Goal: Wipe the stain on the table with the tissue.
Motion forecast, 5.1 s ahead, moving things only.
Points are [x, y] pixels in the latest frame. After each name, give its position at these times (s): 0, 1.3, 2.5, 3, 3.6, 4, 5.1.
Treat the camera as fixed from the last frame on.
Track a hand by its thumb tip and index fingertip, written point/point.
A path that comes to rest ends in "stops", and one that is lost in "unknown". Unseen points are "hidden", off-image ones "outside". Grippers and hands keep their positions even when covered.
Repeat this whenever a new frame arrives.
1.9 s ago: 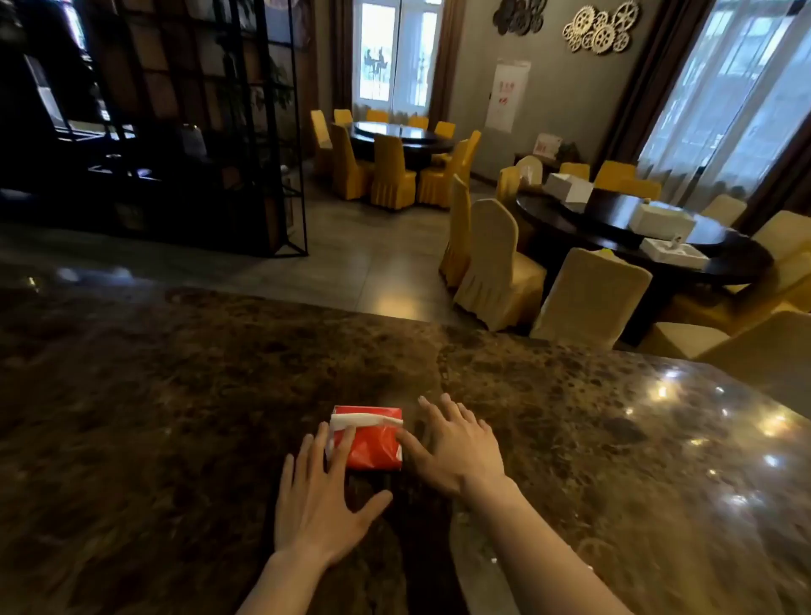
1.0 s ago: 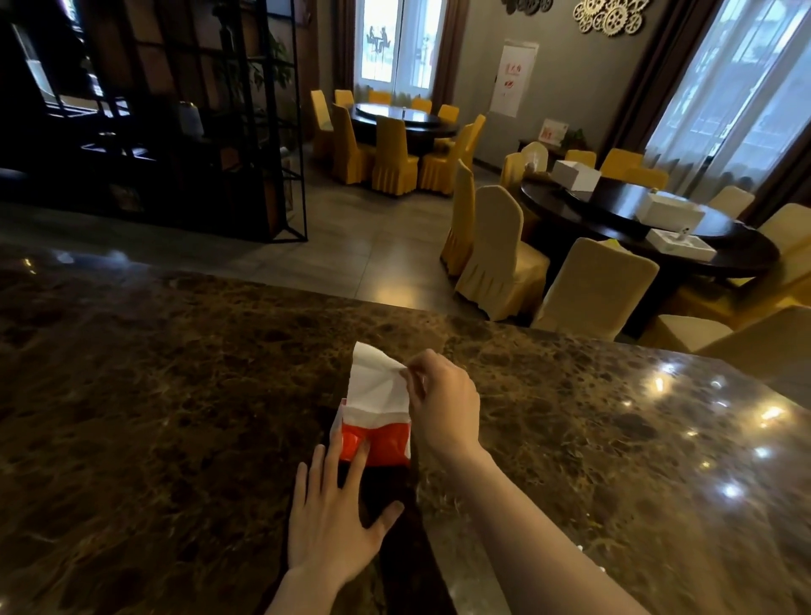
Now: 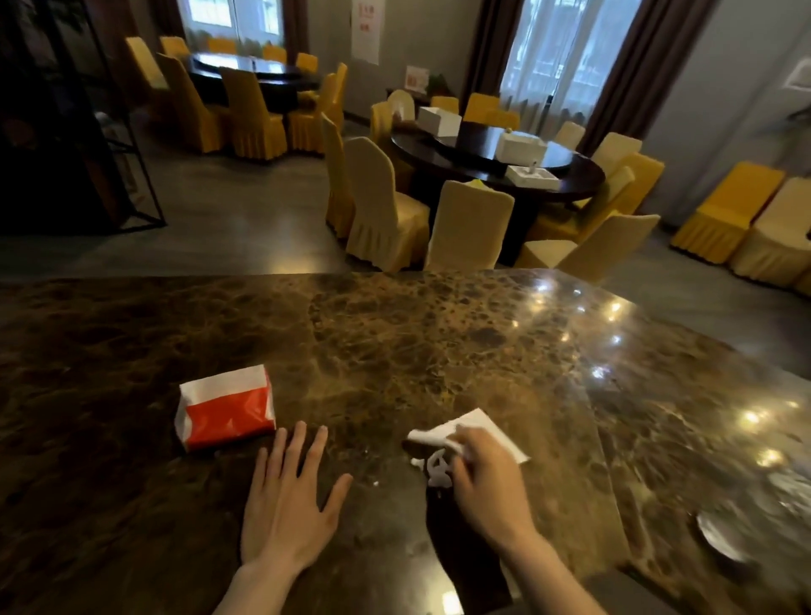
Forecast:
white paper tissue: [471, 431] [468, 448] [466, 433] [438, 432] [380, 463] [443, 455] [462, 461]
right hand: [454, 455]/[447, 445] [445, 477]/[446, 432] [463, 452]/[459, 441] [448, 463]/[445, 451] [382, 499]/[382, 487] [440, 479]/[441, 484] [473, 469]/[459, 458]

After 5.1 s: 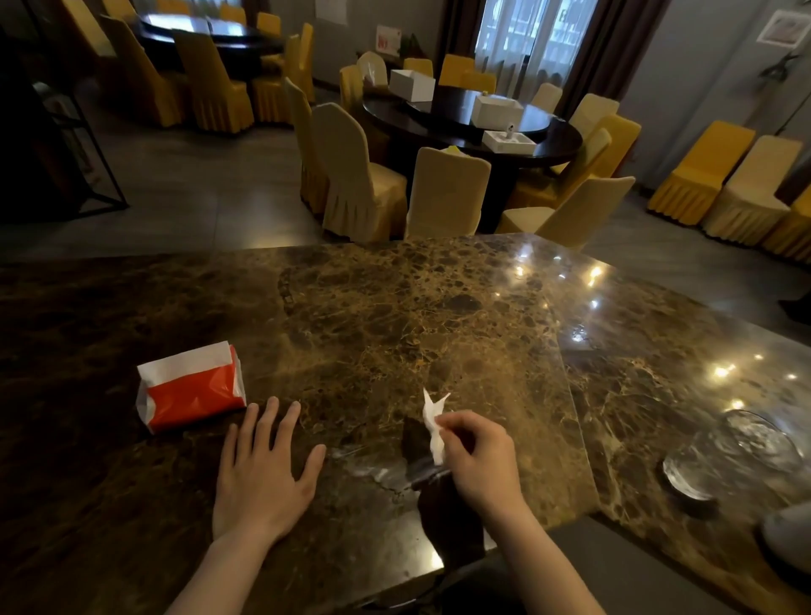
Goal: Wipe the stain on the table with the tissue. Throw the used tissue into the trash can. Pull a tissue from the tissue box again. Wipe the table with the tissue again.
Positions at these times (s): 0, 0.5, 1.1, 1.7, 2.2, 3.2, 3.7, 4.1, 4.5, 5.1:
white paper tissue: [435, 425] [349, 485] outside outside hidden hidden hidden hidden hidden hidden
white paper tissue: [185, 364] [185, 364] [185, 364] [185, 364] [185, 364] [185, 364] [171, 358] [211, 292] [401, 360] [433, 467]
left hand: [317, 442]/[291, 399] [292, 464]/[267, 415] [227, 516]/[204, 460] [229, 516]/[204, 462] [226, 520]/[203, 461] [241, 429]/[206, 391] [239, 430]/[203, 380] [235, 429]/[202, 381] [238, 443]/[211, 391] [288, 472]/[263, 414]
right hand: [446, 432]/[432, 421] [376, 469]/[343, 485] outside outside outside [204, 371]/[190, 328] [196, 337]/[189, 336] [268, 254]/[268, 246] [433, 340]/[426, 346] [413, 481]/[415, 467]

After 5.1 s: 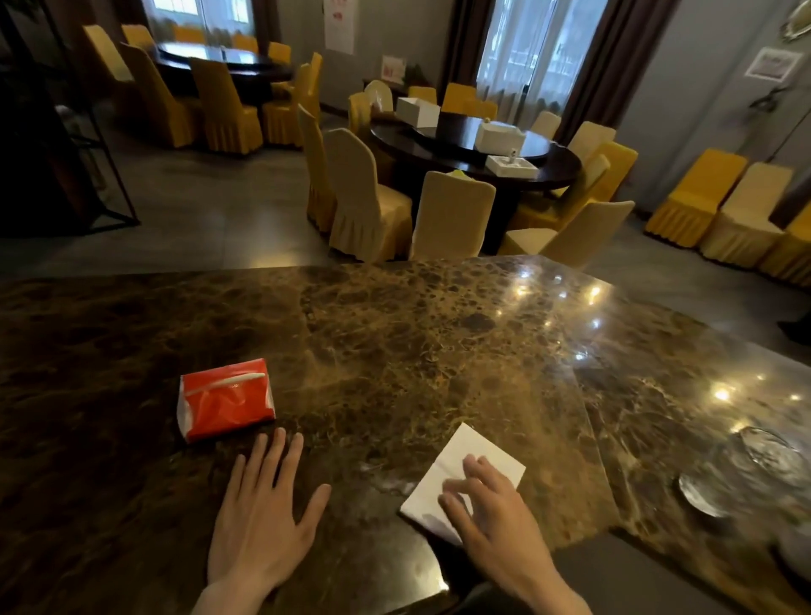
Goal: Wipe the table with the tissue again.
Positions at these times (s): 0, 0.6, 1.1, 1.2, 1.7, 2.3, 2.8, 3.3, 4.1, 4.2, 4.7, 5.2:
white paper tissue: [461, 482] [367, 483] [378, 467] [359, 478] [453, 454] [490, 444] [433, 448] [399, 465] [480, 443] [471, 442] [475, 459] [481, 438]
right hand: [443, 495]/[442, 481] [352, 491]/[370, 440] [380, 477]/[389, 433] [359, 492]/[365, 446] [453, 459]/[465, 424] [492, 452]/[505, 419] [436, 454]/[442, 418] [407, 482]/[398, 442] [477, 455]/[479, 421] [470, 449]/[477, 417] [473, 477]/[471, 442] [483, 470]/[479, 449]

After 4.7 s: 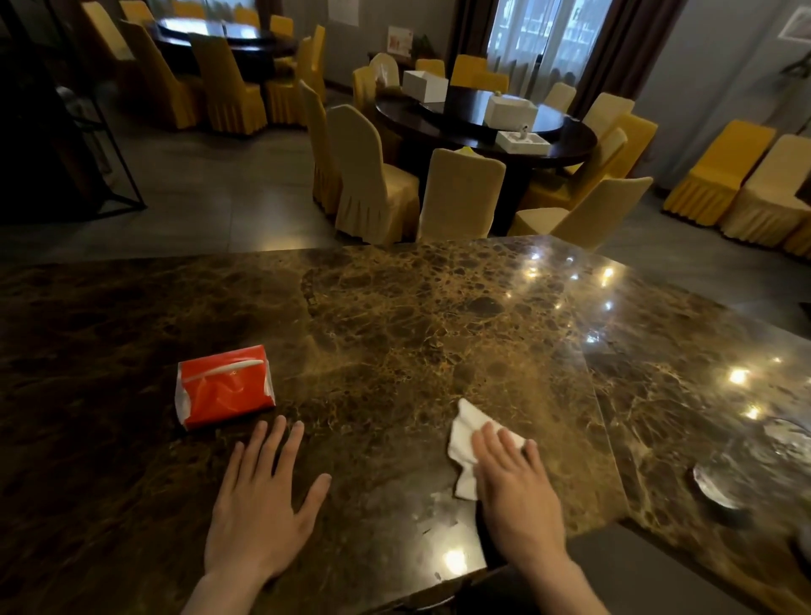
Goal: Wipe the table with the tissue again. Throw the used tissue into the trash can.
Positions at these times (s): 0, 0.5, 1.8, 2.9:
white paper tissue: [478, 446] [484, 426] [373, 457] [427, 467]
right hand: [475, 465]/[474, 429] [486, 458]/[483, 437] [356, 501]/[352, 479] [436, 472]/[427, 466]

